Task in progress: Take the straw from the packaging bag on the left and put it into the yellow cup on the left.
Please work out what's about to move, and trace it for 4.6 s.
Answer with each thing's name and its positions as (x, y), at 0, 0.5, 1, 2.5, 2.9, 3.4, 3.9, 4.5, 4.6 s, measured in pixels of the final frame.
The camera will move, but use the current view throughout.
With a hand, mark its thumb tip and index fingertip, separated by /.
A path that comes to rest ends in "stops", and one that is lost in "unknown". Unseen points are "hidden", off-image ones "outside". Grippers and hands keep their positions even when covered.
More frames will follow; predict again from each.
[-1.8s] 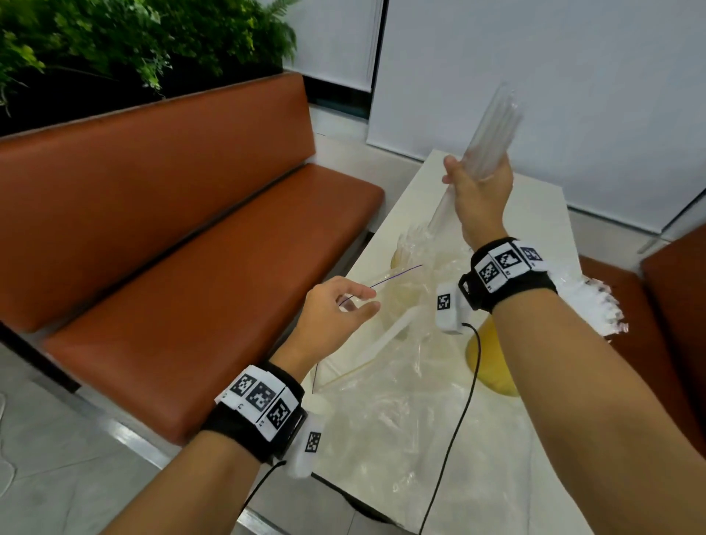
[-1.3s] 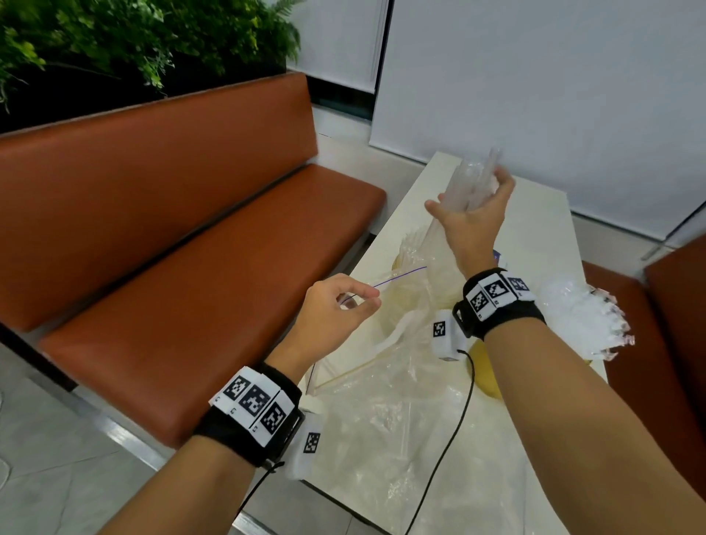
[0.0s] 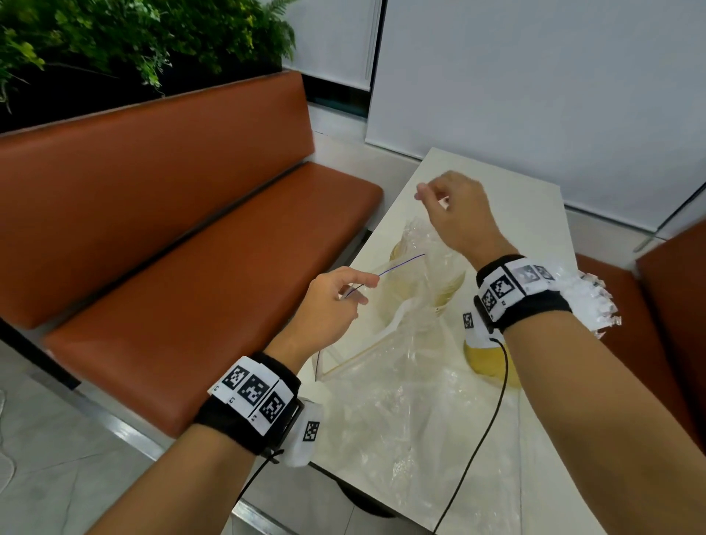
clear plastic zip bag: (410, 386) (397, 396) (407, 403) (415, 318) (433, 320) (394, 294) (377, 347) (382, 342) (383, 342)
thin bundle of clear straws: hidden hidden hidden hidden hidden (420, 297) (607, 153) (455, 212) (463, 203)
left hand: (343, 304)/(375, 285) (350, 301)/(385, 276) (341, 302)/(381, 281) (351, 253)/(359, 269) (393, 279)/(387, 287) (314, 257)/(323, 264) (278, 286)/(289, 294) (336, 275)/(346, 288) (336, 273)/(347, 285)
right hand: (422, 187)/(418, 204) (347, 390)/(348, 367) (377, 335)/(357, 348) (424, 283)/(422, 284) (401, 294)/(399, 281) (459, 266)/(444, 267) (635, 89)/(596, 135) (431, 204)/(432, 203) (439, 192)/(465, 167)

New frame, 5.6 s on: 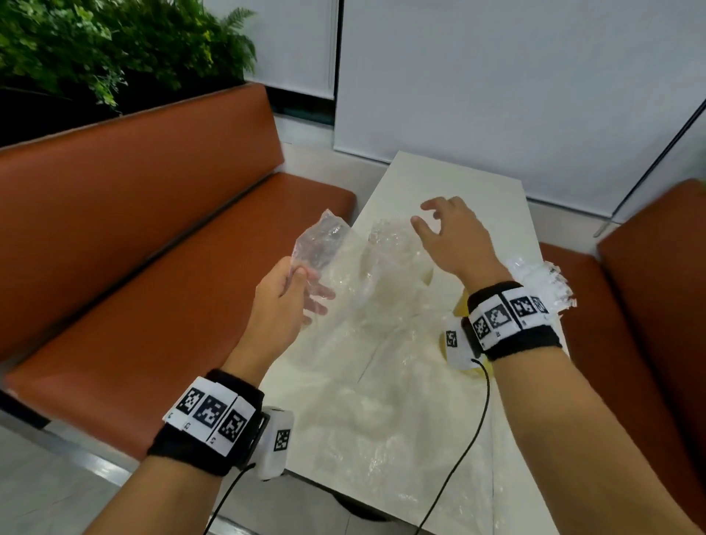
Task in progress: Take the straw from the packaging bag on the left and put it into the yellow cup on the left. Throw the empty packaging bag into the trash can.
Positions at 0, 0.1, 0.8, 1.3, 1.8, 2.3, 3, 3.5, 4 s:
clear plastic zip bag: (370, 331) (373, 320) (443, 402) (412, 431) (436, 388) (446, 412) (436, 386) (420, 372) hidden
left hand: (301, 264)/(317, 277) (300, 256)/(316, 267) (361, 333)/(360, 346) (349, 408)/(358, 390) (368, 368)/(362, 294) (381, 312)/(404, 342) (430, 368)/(436, 363) (371, 346)/(377, 327) unknown
right hand: (417, 218)/(426, 206) (442, 229)/(457, 220) (565, 392)/(574, 339) (467, 455)/(503, 423) (515, 412)/(509, 370) (559, 418)/(539, 421) (461, 413)/(451, 347) (488, 405)/(497, 388) unknown

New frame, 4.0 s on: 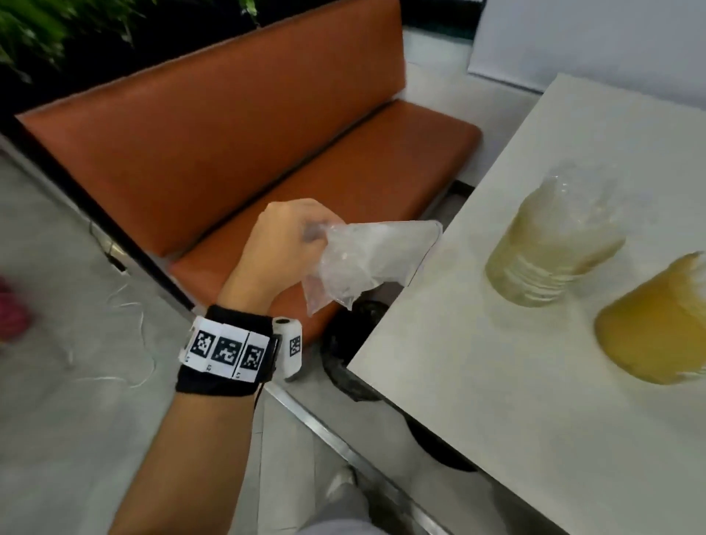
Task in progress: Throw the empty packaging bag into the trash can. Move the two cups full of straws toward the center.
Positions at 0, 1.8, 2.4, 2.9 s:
pale translucent yellow cup of straws: (555, 243) (555, 243) (583, 247) (600, 211)
deep yellow cup of white straws: (659, 323) (659, 323) (664, 298) (676, 254)

